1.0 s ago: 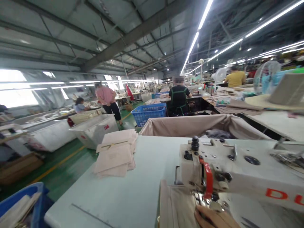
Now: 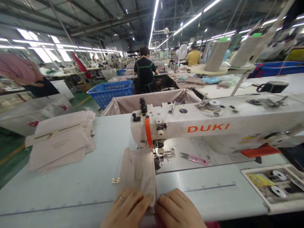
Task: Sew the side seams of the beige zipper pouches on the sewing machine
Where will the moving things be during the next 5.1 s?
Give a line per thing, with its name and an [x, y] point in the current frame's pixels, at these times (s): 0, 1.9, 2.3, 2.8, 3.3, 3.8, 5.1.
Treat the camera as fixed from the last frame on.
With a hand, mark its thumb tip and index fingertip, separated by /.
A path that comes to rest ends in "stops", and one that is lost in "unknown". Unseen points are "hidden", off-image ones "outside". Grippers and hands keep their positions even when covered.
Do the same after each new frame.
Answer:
beige zipper pouch: [137, 179] [137, 168] [137, 158] [137, 147] [136, 142] [130, 173] [131, 171]
left hand: [142, 209]/[152, 198] [146, 188]/[155, 190] [144, 173]/[154, 174] [144, 159]/[153, 159] [146, 153]/[150, 153] [153, 189]/[155, 171] [145, 170]/[156, 167]

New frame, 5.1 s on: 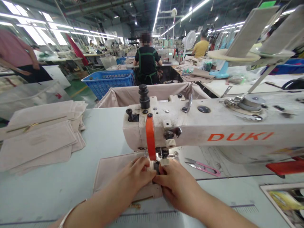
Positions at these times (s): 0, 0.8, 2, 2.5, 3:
beige zipper pouch: [124, 181] [123, 182] [126, 154] [126, 153] [126, 151]
left hand: [142, 179]/[156, 175] [152, 205]/[156, 188] [145, 168]/[150, 167] [147, 163]/[152, 164] [146, 159]/[151, 160]
right hand: [163, 184]/[154, 186] [163, 178]/[153, 175] [164, 163]/[166, 171] [159, 167]/[153, 169] [158, 163]/[149, 157]

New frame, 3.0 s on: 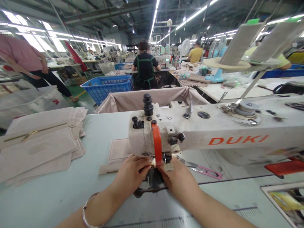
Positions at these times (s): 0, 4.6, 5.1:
beige zipper pouch: [38, 139] hidden outside
right hand: [161, 168]/[152, 162] outside unknown

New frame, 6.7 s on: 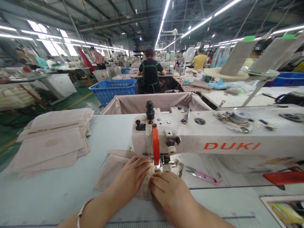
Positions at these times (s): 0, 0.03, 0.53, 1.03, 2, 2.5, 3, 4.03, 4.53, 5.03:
beige zipper pouch: [123, 174] [123, 174] [124, 173] [125, 171] [127, 165] [127, 154] [128, 150] [133, 205] [133, 200] [135, 204]
left hand: [147, 169]/[154, 165] [147, 170]/[155, 165] [140, 193]/[155, 181] [150, 191]/[162, 186] unknown
right hand: [154, 190]/[149, 190] [153, 191]/[149, 191] [176, 176]/[169, 172] [157, 198]/[153, 202] [162, 189]/[154, 189] [159, 179]/[152, 172] [160, 178]/[154, 172] [157, 188]/[152, 182] [152, 218]/[150, 198] outside

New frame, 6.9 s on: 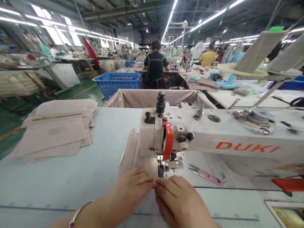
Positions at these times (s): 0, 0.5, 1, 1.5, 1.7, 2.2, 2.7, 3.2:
beige zipper pouch: [139, 161] [139, 147] [138, 141] [125, 177] [126, 184] [128, 168] [131, 152] [134, 149]
right hand: [161, 194]/[154, 190] [162, 176]/[155, 166] [163, 173]/[156, 165] [166, 175]/[158, 170] [166, 179]/[157, 175] [167, 178]/[156, 170] [169, 174]/[160, 168] [164, 169]/[167, 171]

